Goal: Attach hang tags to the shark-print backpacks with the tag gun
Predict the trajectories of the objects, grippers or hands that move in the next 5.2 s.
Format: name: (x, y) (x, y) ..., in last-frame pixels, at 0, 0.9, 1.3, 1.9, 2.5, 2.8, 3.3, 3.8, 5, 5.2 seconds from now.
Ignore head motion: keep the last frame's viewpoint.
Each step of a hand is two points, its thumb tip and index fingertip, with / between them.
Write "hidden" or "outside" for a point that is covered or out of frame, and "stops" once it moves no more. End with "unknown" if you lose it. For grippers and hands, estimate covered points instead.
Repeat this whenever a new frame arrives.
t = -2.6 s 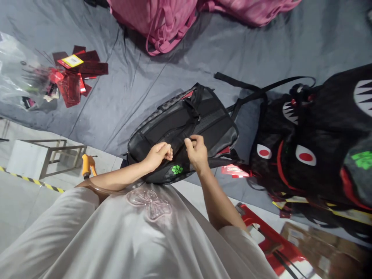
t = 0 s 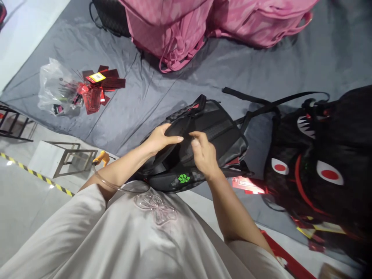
small black thread snips: (192, 138) (191, 134) (204, 131) (200, 118) (198, 114) (198, 114) (195, 116) (194, 116) (196, 119) (175, 127)
left hand: (185, 140)/(180, 131) (188, 141)/(182, 133) (181, 133)/(180, 129) (179, 136)/(186, 120) (187, 117)/(183, 117) (185, 111)/(184, 115) (183, 117)/(182, 116) (171, 104)/(169, 113) (157, 133)/(154, 137) (162, 136)/(164, 131)
right hand: (192, 139)/(189, 135) (193, 136)/(188, 136) (194, 129)/(195, 136) (190, 118)/(189, 112) (190, 114)/(195, 117) (188, 113)/(193, 122) (187, 115)/(189, 123) (184, 116)/(188, 125) (186, 118)/(190, 116) (172, 130)/(176, 126)

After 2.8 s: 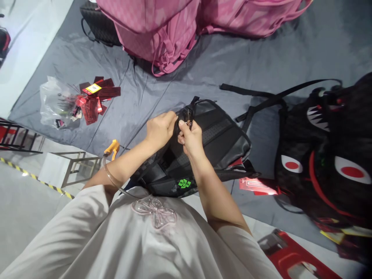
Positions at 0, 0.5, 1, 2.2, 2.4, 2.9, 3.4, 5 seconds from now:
black checkered shark-print backpack: (196, 150) (197, 149) (196, 147) (192, 149) (191, 149) (190, 148) (185, 145) (185, 145)
small black thread snips: (189, 119) (187, 122) (186, 122) (188, 125) (167, 135) (123, 146) (93, 154) hidden
left hand: (176, 117)/(176, 122) (175, 124)/(174, 123) (162, 112)/(161, 120) (150, 141)/(148, 145) (154, 145)/(157, 140) (150, 148)/(153, 138) (73, 143)/(78, 138) (79, 146)/(87, 139)
right hand: (178, 120)/(186, 128) (177, 122)/(182, 129) (175, 123)/(181, 131) (177, 124)/(182, 121) (164, 138)/(168, 133) (168, 141)/(172, 138) (88, 154)/(96, 153) unknown

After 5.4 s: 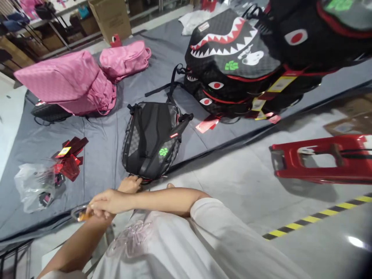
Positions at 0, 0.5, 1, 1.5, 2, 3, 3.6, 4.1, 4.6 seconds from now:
black checkered shark-print backpack: (152, 139) (152, 139) (152, 139) (154, 138) (156, 138) (153, 133) (158, 132) (159, 133) (161, 130)
orange gun tool with hose: (84, 215) (127, 157) (173, 137) (153, 127) (151, 131) (207, 136) (200, 118) (195, 142) (175, 170)
right hand: (90, 211)/(88, 218) (149, 210)/(147, 216) (171, 138)/(167, 140) (151, 137)/(156, 140) (150, 134)/(155, 138) (208, 145)/(211, 148) (201, 128)/(204, 128) (198, 151)/(201, 150) (176, 175)/(179, 173)

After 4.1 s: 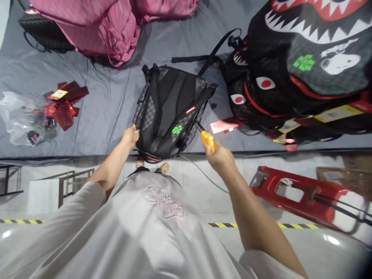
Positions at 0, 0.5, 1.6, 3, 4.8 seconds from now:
black checkered shark-print backpack: (171, 112) (173, 110) (172, 107) (192, 83) (158, 104)
orange gun tool with hose: (208, 140) (172, 157) (186, 164) (181, 170) hidden
left hand: (134, 125)/(139, 126) (148, 123)/(158, 127) (134, 114)/(153, 122) (172, 119)/(163, 101) (163, 95)/(159, 100)
right hand: (205, 150)/(209, 150) (172, 163)/(175, 162) (182, 171)/(186, 170) (177, 175)/(182, 167) unknown

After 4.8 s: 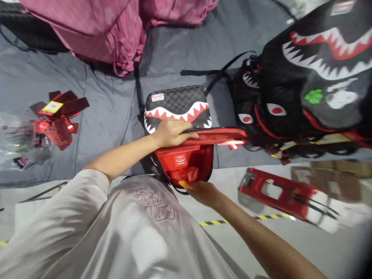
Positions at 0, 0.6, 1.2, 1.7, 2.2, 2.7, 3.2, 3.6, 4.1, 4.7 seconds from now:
black checkered shark-print backpack: (179, 132) (178, 133) (181, 128) (185, 120) (182, 120) (181, 125) (186, 123) (207, 138) (209, 144) (200, 141)
orange gun tool with hose: hidden (180, 182) (190, 157) (213, 164) (221, 167) (232, 171) (247, 186) (237, 178) (237, 178) (232, 170)
left hand: (200, 138)/(186, 135) (192, 124)/(183, 126) (200, 131)/(187, 129) (202, 132)/(193, 125) (185, 172)/(180, 171) (165, 170)/(153, 162) (154, 152)/(153, 140) (200, 203)/(204, 192) (195, 135)/(192, 124) (203, 113)/(202, 112)

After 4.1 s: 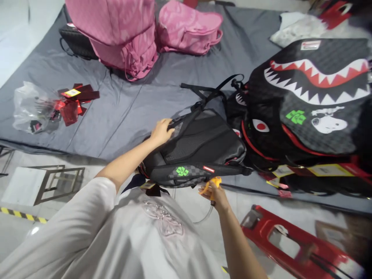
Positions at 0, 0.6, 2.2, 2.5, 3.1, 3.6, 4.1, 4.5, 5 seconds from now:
black checkered shark-print backpack: (195, 151) (189, 149) (109, 128) (107, 130) (107, 130) (107, 130) (107, 130) (107, 130) (106, 134)
small black thread snips: hidden hidden hidden (33, 124) hidden hidden hidden (33, 150) (73, 118)
orange gun tool with hose: (212, 186) (209, 177) hidden hidden hidden hidden hidden hidden hidden
grey table cloth: (163, 97) (163, 97) (163, 97) (163, 97) (62, 97) (74, 99) (68, 85) (95, 83) (95, 83)
left hand: (172, 129)/(172, 120) (186, 115)/(186, 114) (47, 103)/(51, 104) (29, 131)/(36, 129) (51, 156)/(56, 155) (40, 168)/(45, 168) (33, 169)/(38, 171) (27, 152)/(32, 153) (68, 104)/(68, 100)

